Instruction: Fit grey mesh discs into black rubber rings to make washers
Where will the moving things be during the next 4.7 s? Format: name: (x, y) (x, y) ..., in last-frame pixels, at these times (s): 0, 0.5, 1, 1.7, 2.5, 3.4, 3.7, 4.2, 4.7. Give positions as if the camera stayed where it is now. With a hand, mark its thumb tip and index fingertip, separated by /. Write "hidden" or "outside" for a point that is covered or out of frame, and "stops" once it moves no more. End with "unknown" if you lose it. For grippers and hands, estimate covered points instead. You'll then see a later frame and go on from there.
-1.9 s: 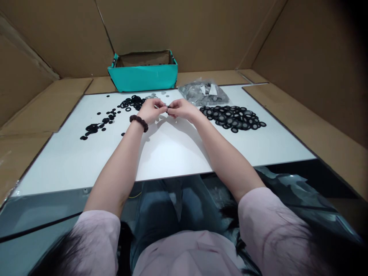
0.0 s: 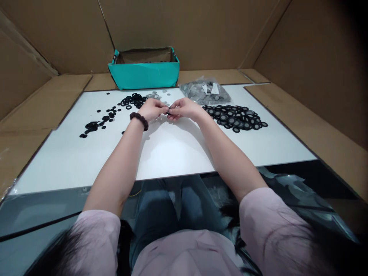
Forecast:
right hand: (163, 114)/(169, 112) (166, 110)/(171, 109) (163, 109)/(170, 109) (164, 111)/(170, 109) (168, 107)/(171, 107) (170, 111)/(172, 109) stops

